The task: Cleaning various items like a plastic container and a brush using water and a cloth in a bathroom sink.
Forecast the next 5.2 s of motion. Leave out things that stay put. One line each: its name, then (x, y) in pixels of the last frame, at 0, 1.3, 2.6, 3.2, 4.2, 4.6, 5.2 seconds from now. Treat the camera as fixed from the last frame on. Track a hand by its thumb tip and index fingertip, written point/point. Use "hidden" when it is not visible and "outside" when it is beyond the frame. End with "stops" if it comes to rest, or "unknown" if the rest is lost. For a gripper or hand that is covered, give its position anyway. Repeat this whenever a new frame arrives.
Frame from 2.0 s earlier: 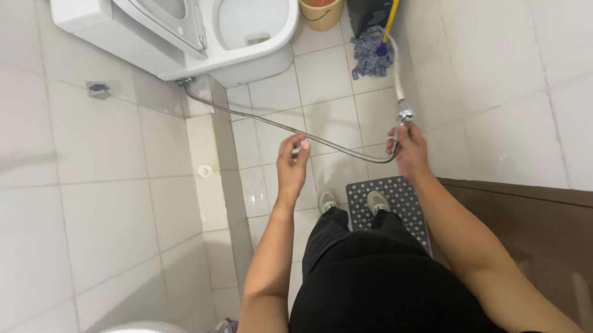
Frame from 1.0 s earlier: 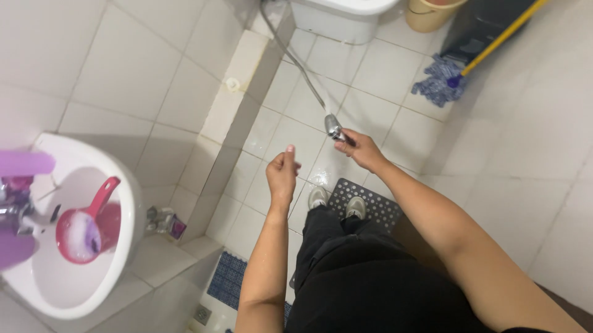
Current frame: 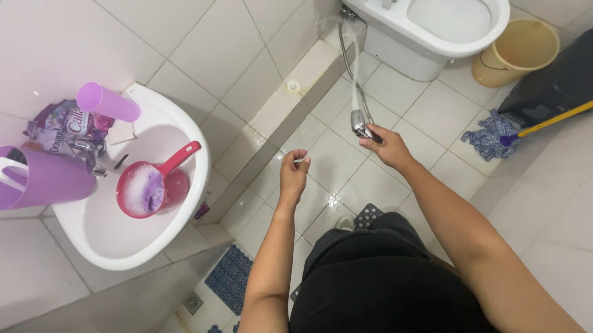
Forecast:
chrome bidet sprayer with hose: (361, 128) outside outside outside outside outside outside
left hand: (308, 159)/(305, 153) (391, 39)/(386, 36) outside outside outside outside outside
right hand: (361, 142)/(367, 126) outside outside outside outside outside outside

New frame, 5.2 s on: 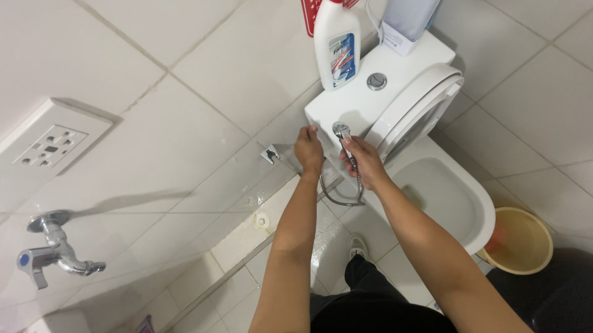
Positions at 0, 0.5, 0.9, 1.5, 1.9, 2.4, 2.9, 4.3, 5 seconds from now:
chrome bidet sprayer with hose: (343, 135) (363, 117) (340, 122) (317, 127) (273, 165) (234, 189) (128, 277) hidden (115, 263)
white cleaner bottle with red cap: (337, 42) (338, 38) (328, 61) (322, 60) (322, 70) stops
left hand: (314, 127)/(315, 129) (347, 78)/(319, 75) (341, 94)/(318, 89) (324, 106)/(305, 101) (260, 145)/(257, 139) (195, 177)/(192, 176) (150, 241)/(147, 236) (209, 200)/(197, 186) (187, 240)/(178, 228)
right hand: (346, 139)/(342, 148) (375, 126)/(361, 127) (345, 129)/(340, 134) (329, 132)/(316, 137) (284, 170)/(276, 173) (243, 203)/(239, 201) (142, 292)/(141, 278) unknown

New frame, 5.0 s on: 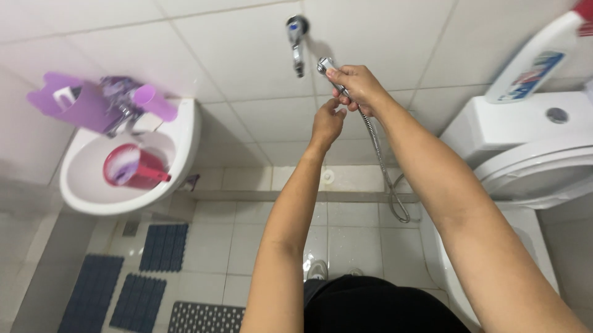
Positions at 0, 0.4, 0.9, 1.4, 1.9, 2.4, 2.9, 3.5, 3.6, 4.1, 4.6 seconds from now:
chrome bidet sprayer with hose: (330, 71) (279, 111) (237, 30) (199, 38) outside (183, 47) (189, 58) (170, 96) (164, 106) (151, 144) (156, 136)
left hand: (344, 110)/(341, 100) (291, 127)/(287, 117) (229, 106)/(226, 94) (224, 102)/(221, 91) (209, 90)/(202, 80) (215, 94)/(210, 88) (224, 98)/(219, 93) (200, 111)/(198, 105) (194, 116)/(192, 109) (190, 155)/(189, 150) (190, 181)/(188, 175)
right hand: (330, 71)/(330, 81) (278, 105)/(282, 119) (229, 16)/(235, 27) (203, 42)/(208, 53) (143, 3)/outside (179, 46)/(192, 58) (191, 69)/(197, 75) (179, 109)/(178, 103) (176, 124)/(174, 112) (171, 165)/(158, 145) (165, 168)/(160, 145)

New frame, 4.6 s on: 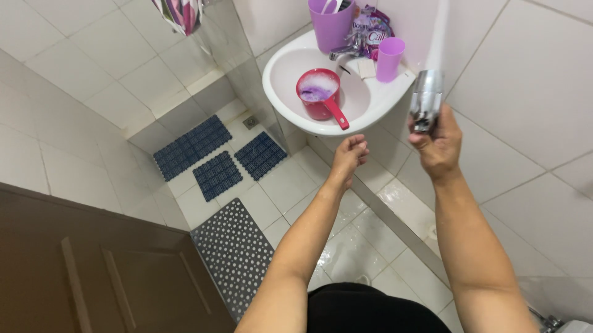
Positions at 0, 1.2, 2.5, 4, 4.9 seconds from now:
chrome bidet sprayer with hose: (426, 104) (307, 202) (443, 219) (420, 274) (252, 207)
left hand: (364, 143)/(363, 137) (317, 196)/(322, 189) (375, 214)/(374, 203) (362, 251)/(364, 246) (248, 176)/(253, 172)
right hand: (408, 136)/(414, 110) (312, 224)/(309, 202) (440, 241)/(435, 231) (413, 289)/(419, 275) (247, 223)/(254, 208)

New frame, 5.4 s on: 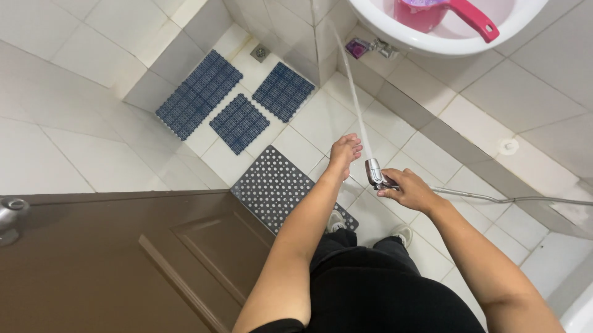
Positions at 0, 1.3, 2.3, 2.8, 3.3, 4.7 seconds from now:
chrome bidet sprayer with hose: (377, 177) (430, 264) (462, 324) (459, 323) (461, 327) (466, 299)
left hand: (355, 141)/(356, 136) (367, 203)/(358, 190) (392, 259)/(384, 243) (382, 272)/(377, 257) (387, 270)/(383, 254) (394, 267)/(389, 251)
right hand: (377, 197)/(378, 177) (433, 287)/(431, 262) outside/(465, 317) outside/(462, 317) outside/(463, 320) (478, 324)/(463, 296)

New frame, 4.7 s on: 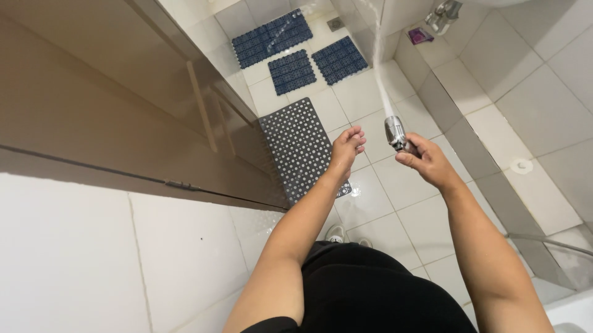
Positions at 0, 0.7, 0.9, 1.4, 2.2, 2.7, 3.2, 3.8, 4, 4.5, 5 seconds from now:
chrome bidet sprayer with hose: (397, 136) (426, 134) (434, 134) (427, 145) (394, 138) (386, 121) (429, 147) (443, 182) (436, 183) (433, 163) (424, 186)
left hand: (358, 135)/(360, 128) (368, 139)/(371, 132) (375, 141)/(378, 134) (392, 132)/(397, 128) (373, 73)/(374, 77) (355, 46)/(352, 41) (359, 75)/(367, 83) (373, 140)/(370, 135) (371, 155)/(367, 152) (375, 166)/(373, 162) (379, 163)/(378, 159)
right hand: (398, 154)/(398, 140) (426, 150)/(422, 149) (437, 152)/(429, 148) (421, 160)/(423, 154) (395, 161)/(398, 156) (385, 145)/(392, 136) (438, 173)/(436, 147) (448, 209)/(449, 183) (440, 209)/(440, 186) (435, 191)/(440, 166) (431, 210)/(429, 185)

